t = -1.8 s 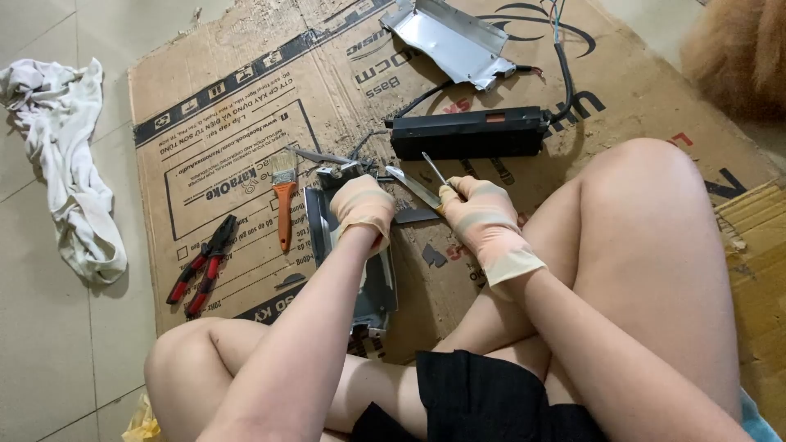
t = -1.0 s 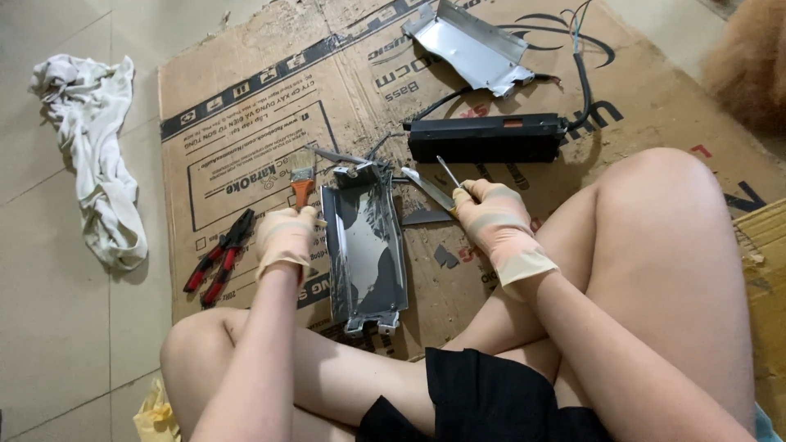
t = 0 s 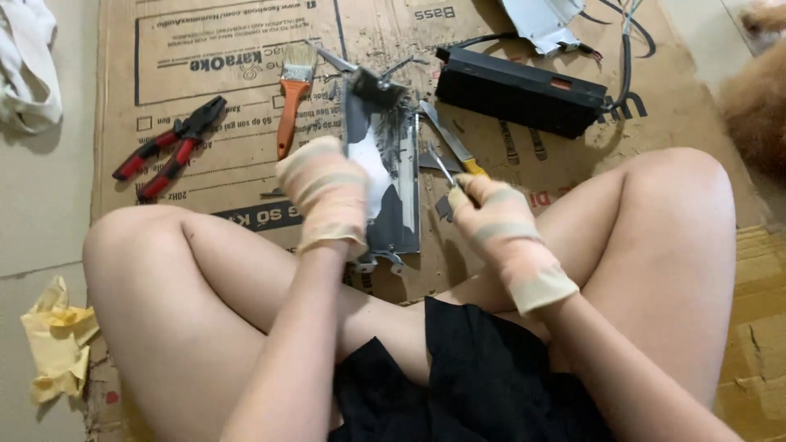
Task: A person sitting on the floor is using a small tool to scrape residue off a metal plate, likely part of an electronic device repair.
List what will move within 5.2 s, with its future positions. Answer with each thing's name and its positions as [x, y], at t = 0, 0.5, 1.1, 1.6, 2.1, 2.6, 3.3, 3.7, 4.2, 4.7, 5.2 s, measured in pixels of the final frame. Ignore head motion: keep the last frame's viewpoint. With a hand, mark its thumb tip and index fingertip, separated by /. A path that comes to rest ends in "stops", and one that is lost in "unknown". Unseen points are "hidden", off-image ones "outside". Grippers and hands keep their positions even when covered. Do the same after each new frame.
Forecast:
small screwdriver: [451, 182] [445, 209] [455, 203] [443, 204] [439, 202] [434, 206] [436, 190] [434, 193] [437, 207] stops
left hand: [366, 158]/[337, 163] [360, 153]/[345, 148] [383, 165]/[375, 161] [391, 166]/[380, 159] [390, 165]/[376, 156] [389, 165]/[374, 155] [387, 169]/[370, 157] [386, 173]/[369, 159] [386, 176]/[367, 162] [387, 180]/[367, 164] [388, 184]/[365, 167]
right hand: [449, 192]/[452, 183] [449, 222]/[446, 203] [453, 213]/[453, 196] [443, 217]/[448, 216] [442, 216]/[446, 214] [434, 214]/[439, 220] [442, 211]/[447, 208] [443, 208]/[448, 205] [436, 220]/[447, 223] [438, 217]/[447, 223] [438, 211]/[447, 217]

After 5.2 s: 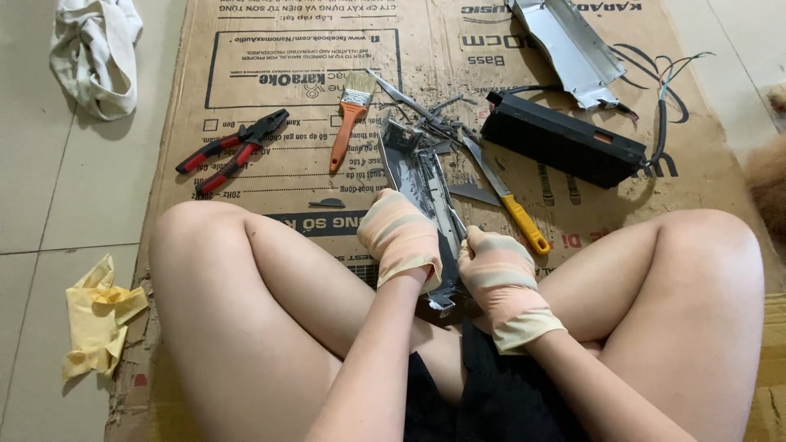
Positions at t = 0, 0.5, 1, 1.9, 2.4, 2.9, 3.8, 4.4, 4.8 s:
metal casing tray with grey residue: [421, 204] [420, 205] [421, 204] [424, 208] [429, 209] [426, 216] [427, 181] [436, 184] [437, 185]
small screwdriver: [464, 232] [463, 226] [465, 228] [451, 200] [465, 191] [486, 152] [554, 186] [543, 191] [533, 192]
left hand: [419, 209]/[397, 189] [421, 214]/[397, 195] [420, 218]/[396, 197] [420, 223]/[392, 202] [412, 234]/[384, 212] [403, 235]/[376, 212] [409, 191]/[447, 212] [392, 172]/[382, 173] [423, 151]/[409, 139]
right hand: [465, 242]/[470, 248] [467, 245]/[477, 242] [469, 247]/[477, 243] [454, 221]/[464, 218] [454, 209]/[469, 204] [477, 166]/[485, 162] [552, 195]/[547, 195] [539, 201]/[534, 199] [523, 203]/[520, 199]

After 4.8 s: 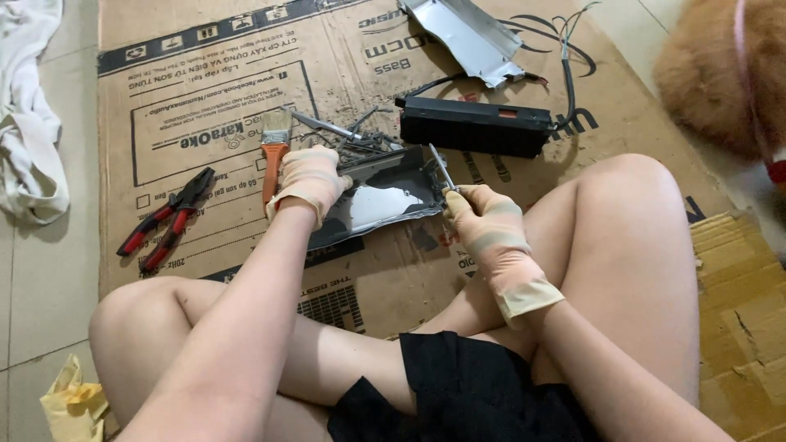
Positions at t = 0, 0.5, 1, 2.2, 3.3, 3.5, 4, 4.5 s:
metal casing tray with grey residue: [375, 199] [340, 181] [365, 241] [373, 212] [366, 215] [374, 220] [368, 216] [375, 213]
small screwdriver: [451, 185] [464, 178] [449, 182] [364, 237] [341, 189] [333, 179] [353, 159] [367, 145]
left hand: [349, 171]/[336, 162] [295, 160]/[292, 159] [339, 249]/[336, 269] [366, 235]/[356, 241] [332, 232]/[354, 239] [339, 238]/[354, 242] [355, 237]/[353, 243] [354, 235]/[354, 241]
right hand: [443, 200]/[444, 195] [465, 189]/[457, 184] [444, 192]/[442, 186] [364, 240]/[368, 237] [344, 197]/[346, 201] [343, 186]/[339, 198] [342, 175]/[350, 168] [357, 163]/[367, 162]

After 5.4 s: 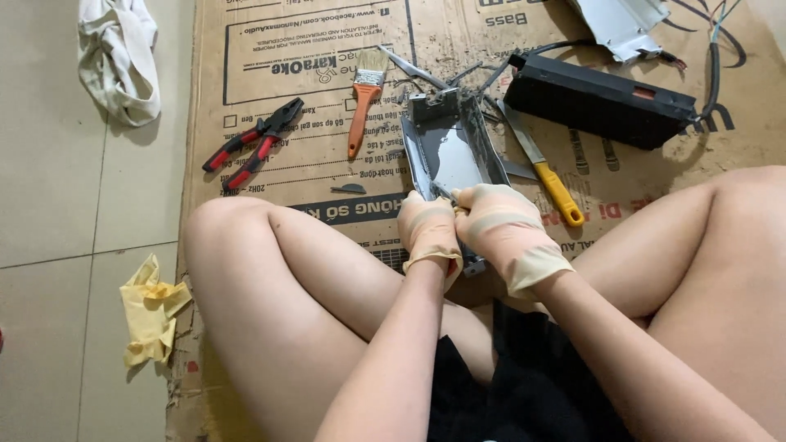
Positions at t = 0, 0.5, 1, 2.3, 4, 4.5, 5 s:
metal casing tray with grey residue: [452, 174] [456, 172] [461, 185] [459, 178] hidden [457, 181] [476, 192]
small screwdriver: [451, 196] [450, 194] [429, 136] [456, 189] [456, 172] [453, 199] [443, 138]
right hand: [462, 206]/[451, 208] [456, 201]/[456, 209] [431, 186]/[439, 179] [473, 196]/[466, 204] [470, 179]/[464, 184] [468, 205]/[464, 213] [451, 156]/[453, 166]

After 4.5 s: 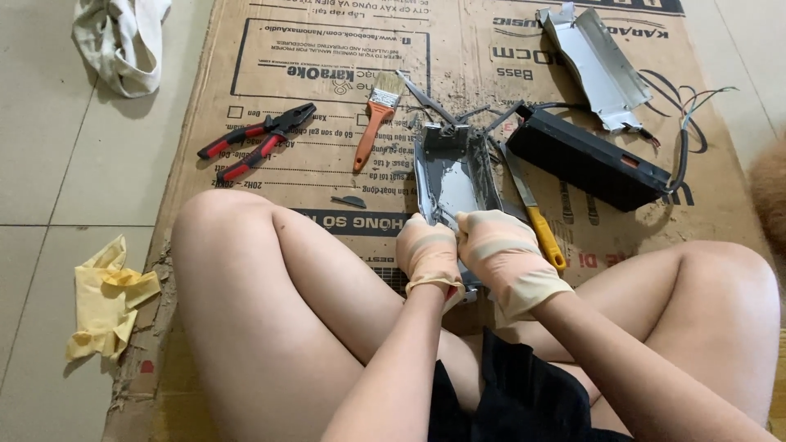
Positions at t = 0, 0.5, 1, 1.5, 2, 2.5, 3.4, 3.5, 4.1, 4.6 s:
metal casing tray with grey residue: [457, 204] [474, 217] [466, 201] [462, 201] [466, 200] [465, 201] [463, 203] [463, 201] [468, 214] [471, 214]
small screwdriver: [453, 220] [452, 161] [462, 219] [457, 210] [461, 215] [464, 213] [460, 214] [460, 211] [456, 174] [458, 169]
right hand: [468, 228]/[461, 235] [458, 180]/[456, 189] [473, 230]/[468, 238] [462, 211]/[466, 222] [471, 223]/[466, 235] [472, 225]/[468, 233] [471, 225]/[464, 229] [471, 220]/[464, 224] [459, 184]/[457, 187] [458, 180]/[457, 181]

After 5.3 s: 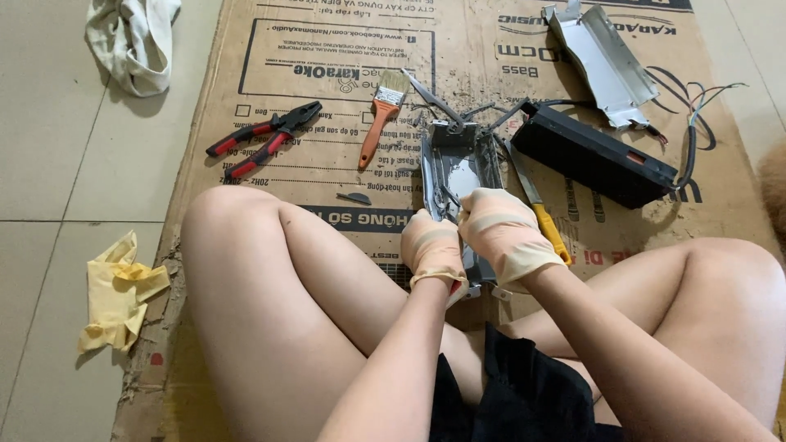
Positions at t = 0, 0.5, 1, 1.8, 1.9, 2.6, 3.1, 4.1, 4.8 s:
metal casing tray with grey residue: [462, 199] [474, 216] [466, 200] [470, 211] stops
small screwdriver: [457, 203] [459, 163] [463, 206] [462, 173] [462, 167] [469, 171] [481, 179] [476, 158] [470, 162]
right hand: [465, 213]/[461, 216] [463, 177]/[464, 185] [476, 222]/[474, 232] [469, 182]/[467, 184] [467, 175]/[468, 177] [469, 178]/[471, 179] [486, 193]/[485, 194] [478, 176]/[478, 172] [471, 173]/[478, 170]

